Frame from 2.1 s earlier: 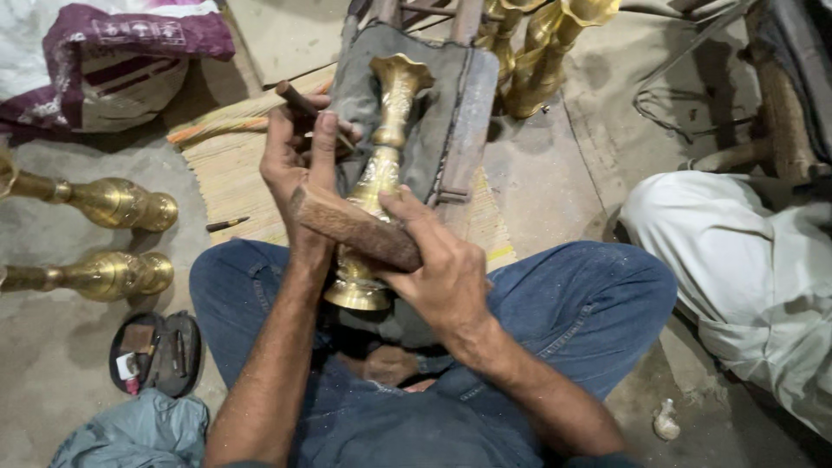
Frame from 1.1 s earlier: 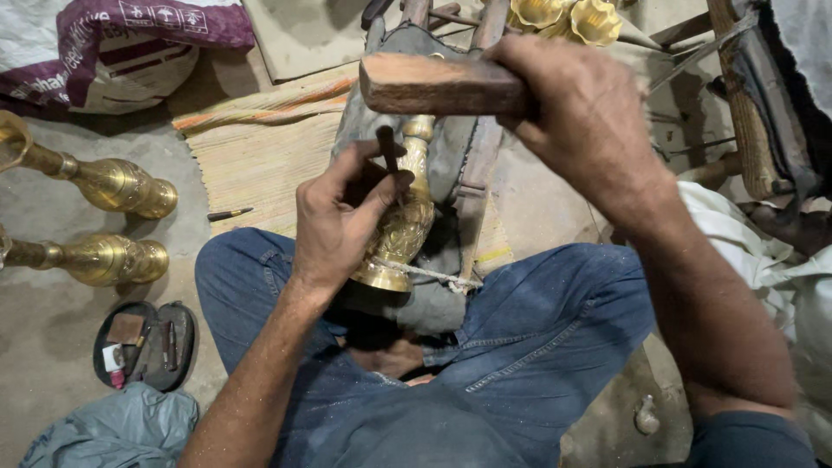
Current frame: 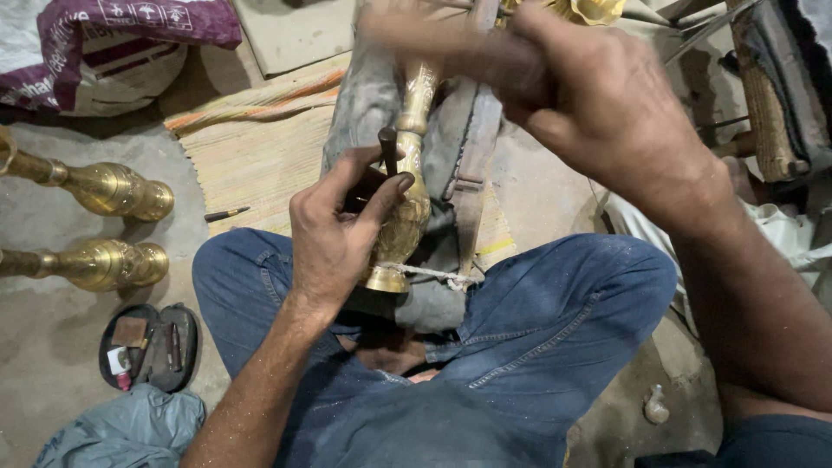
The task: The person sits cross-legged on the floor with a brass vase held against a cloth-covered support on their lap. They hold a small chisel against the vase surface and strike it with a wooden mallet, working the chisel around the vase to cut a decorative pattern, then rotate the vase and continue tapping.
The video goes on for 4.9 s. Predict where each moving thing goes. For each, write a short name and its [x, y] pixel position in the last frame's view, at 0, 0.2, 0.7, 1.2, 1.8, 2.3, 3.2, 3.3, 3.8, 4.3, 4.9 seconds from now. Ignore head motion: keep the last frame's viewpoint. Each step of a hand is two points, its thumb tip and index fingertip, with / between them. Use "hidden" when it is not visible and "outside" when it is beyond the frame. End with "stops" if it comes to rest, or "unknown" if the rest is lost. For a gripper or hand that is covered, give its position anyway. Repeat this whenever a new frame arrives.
engraved brass vase: [407, 175] [407, 175] [407, 173] [410, 180] [410, 179] [413, 207] [412, 158] [413, 154] [409, 168] [413, 172] [413, 178]
wooden mallet bar: [501, 62] [494, 78] [497, 81] [513, 118] [506, 134] [521, 145] [528, 174] [514, 173] [541, 182] [539, 201] [572, 159]
small metal chisel: [390, 156] [389, 157] [388, 169] [388, 182] hidden hidden hidden hidden hidden hidden [381, 219]
left hand: [402, 182]/[386, 153] [404, 183]/[385, 155] [399, 193]/[380, 162] [399, 197]/[383, 168] [399, 203]/[379, 178] [400, 215]/[380, 190] [409, 225]/[389, 203] [410, 226]/[386, 206] [416, 239]/[395, 206] [419, 236]/[404, 214] [412, 226]/[396, 209]
right hand: [509, 105]/[526, 62] [507, 110]/[526, 70] [507, 119]/[516, 76] [509, 122]/[516, 86] [512, 136]/[526, 101] [528, 126]/[532, 115] [541, 153]/[546, 132] [530, 167]/[539, 139] [555, 162]/[557, 149] [555, 176]/[567, 159] [556, 193]/[588, 154]

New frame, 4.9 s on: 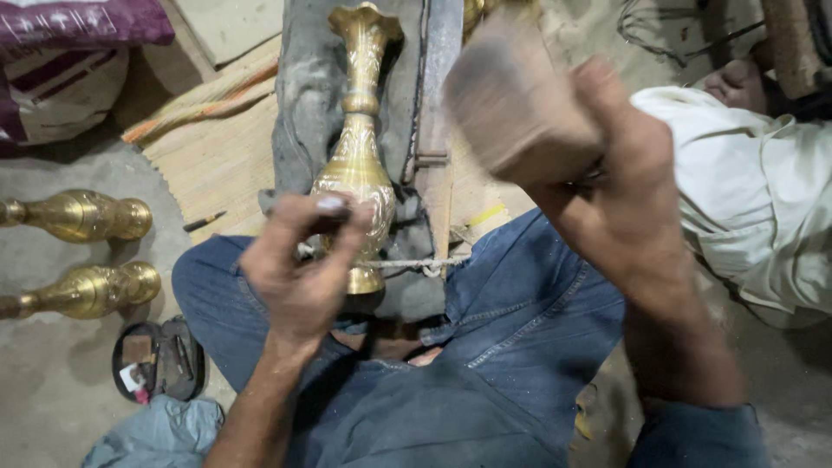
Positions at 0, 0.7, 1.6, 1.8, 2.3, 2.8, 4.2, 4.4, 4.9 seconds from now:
engraved brass vase: [359, 159] [357, 160] [355, 163] [355, 163] [355, 169] [355, 167] [353, 173] stops
wooden mallet bar: [526, 110] [488, 132] [546, 131] [517, 133] [486, 143] [544, 151] [542, 130] [548, 129] [485, 169]
small metal chisel: [330, 211] [398, 143] [404, 151] [402, 152] [404, 158] [407, 162] [391, 174] stops
left hand: [368, 212]/[345, 197] [397, 183]/[395, 130] [400, 192]/[404, 143] [397, 192]/[404, 144] [395, 195]/[405, 148] [395, 198]/[408, 151] [378, 205]/[393, 159] [376, 209]/[391, 163] [374, 210]/[388, 164]
right hand: [514, 155]/[544, 102] [516, 156]/[527, 109] [528, 152]/[535, 114] [518, 144]/[543, 127] [508, 152]/[532, 139] [511, 149]/[539, 130] [509, 156]/[526, 141] [519, 163]/[536, 141] [509, 157]/[533, 140]

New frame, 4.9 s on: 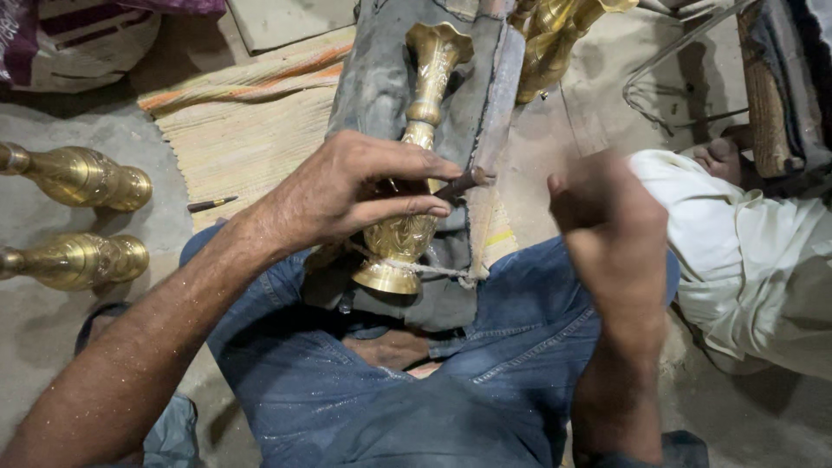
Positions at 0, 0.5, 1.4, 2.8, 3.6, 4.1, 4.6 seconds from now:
engraved brass vase: [408, 182] [409, 186] [414, 153] [415, 162] stops
wooden mallet bar: [585, 192] [540, 187] [538, 192] [532, 205] [462, 396] stops
small metal chisel: [454, 189] [445, 193] [442, 201] [432, 215] [309, 138] [355, 149] [310, 191]
grey cloth cover: [374, 114] [374, 114] [374, 114] [374, 114] [374, 114] [371, 117] [379, 153]
left hand: [435, 216]/[455, 176] [430, 217]/[453, 179] [423, 226]/[453, 192] [406, 231]/[435, 201] [314, 149]/[319, 128] [357, 162]/[364, 128] [324, 186]/[334, 170]
right hand: [558, 187]/[584, 176] [562, 206]/[583, 176] [559, 186]/[580, 179] [561, 207]/[575, 194] [451, 172]/[495, 106] [438, 142]/[434, 73] [397, 166]/[443, 87]

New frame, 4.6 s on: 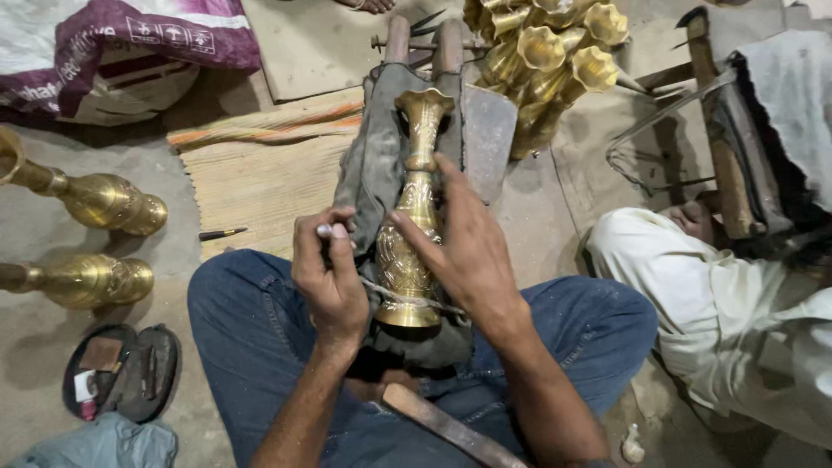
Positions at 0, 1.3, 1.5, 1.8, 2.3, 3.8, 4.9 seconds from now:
engraved brass vase: [415, 214] [440, 215] [443, 220] [451, 225] [471, 227] [407, 229] outside
small metal chisel: [325, 233] [335, 220] [338, 221] [349, 224] [352, 222] hidden hidden
white rope loop: [413, 300] [413, 300] [413, 300] [413, 300] [413, 300] hidden [326, 277]
left hand: [338, 229]/[348, 215] [350, 210]/[358, 205] [355, 209]/[362, 206] [369, 214]/[371, 209] [373, 215]/[375, 213] [414, 213]/[399, 178] outside
right hand: [404, 215]/[447, 153] [455, 167]/[438, 109] [467, 170]/[431, 110] [486, 145]/[432, 125] [528, 141]/[475, 160] [415, 293]/[393, 192] [355, 270]/[340, 247]

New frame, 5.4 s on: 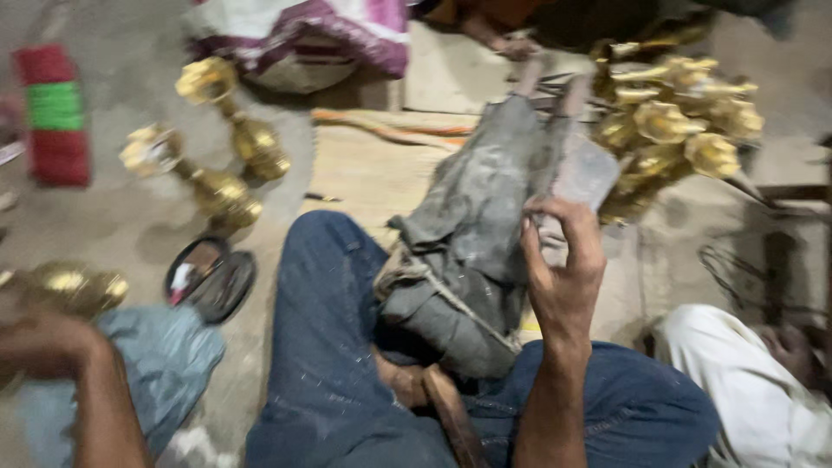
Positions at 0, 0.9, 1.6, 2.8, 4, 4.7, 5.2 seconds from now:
engraved brass vase: [208, 186] [215, 185] [223, 188] [225, 194] [523, 208] [510, 219] [546, 162]
grey cloth cover: [474, 234] [504, 220] [526, 224] [515, 220] [540, 267] stops
left hand: [12, 275]/[18, 310] [220, 159]/[183, 144] [221, 159]/[196, 156] [224, 179]/[203, 175] [551, 173]/[536, 169] [538, 196]/[509, 188] [583, 145]/[548, 136]
right hand: [525, 228]/[532, 213] [626, 84]/[639, 58] [535, 164]/[539, 124] [474, 367]/[496, 329] [539, 234]/[574, 196] [485, 270]/[548, 219] [508, 267]/[560, 233]

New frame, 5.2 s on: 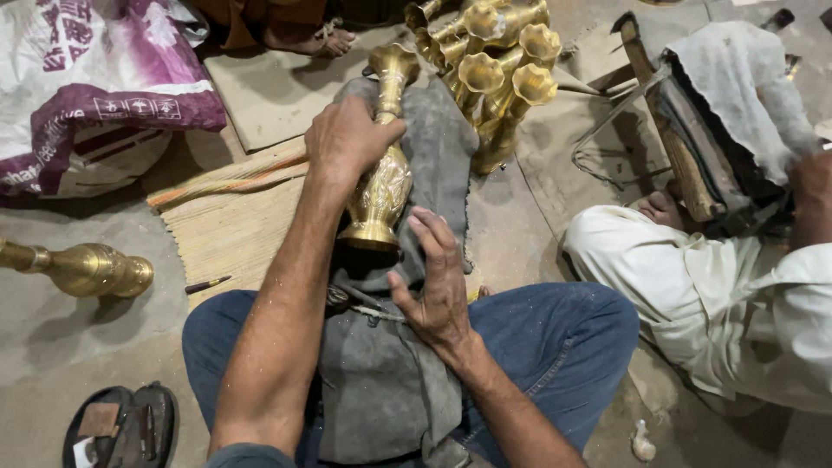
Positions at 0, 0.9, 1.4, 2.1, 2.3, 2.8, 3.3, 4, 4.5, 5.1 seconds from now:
engraved brass vase: [383, 156] [371, 193] [371, 193] [368, 194] [374, 193] [374, 177] [377, 182] stops
grey cloth cover: [390, 273] [390, 273] [392, 306] [395, 297] [399, 294] [379, 271] [381, 282] [384, 283] [386, 278] [397, 286]
white rope loop: [377, 312] [377, 312] [377, 312] hidden hidden hidden [412, 340] [406, 339] [407, 338] [413, 334]
left hand: [408, 125]/[375, 128] [313, 194]/[303, 194] [309, 311]/[307, 288] [352, 317]/[330, 275] [323, 285]/[325, 242] [326, 275]/[334, 232] [339, 305]/[312, 277] [341, 317]/[316, 275] [336, 315]/[343, 288] [350, 333]/[349, 322]
right hand: [394, 272]/[418, 223] [474, 274]/[471, 262] [452, 289]/[462, 273] [458, 301]/[462, 293] [482, 285]/[478, 282] [377, 346]/[360, 327] [423, 305]/[425, 280] [425, 306]/[429, 290] [414, 314]/[418, 286] [429, 311]/[429, 287]

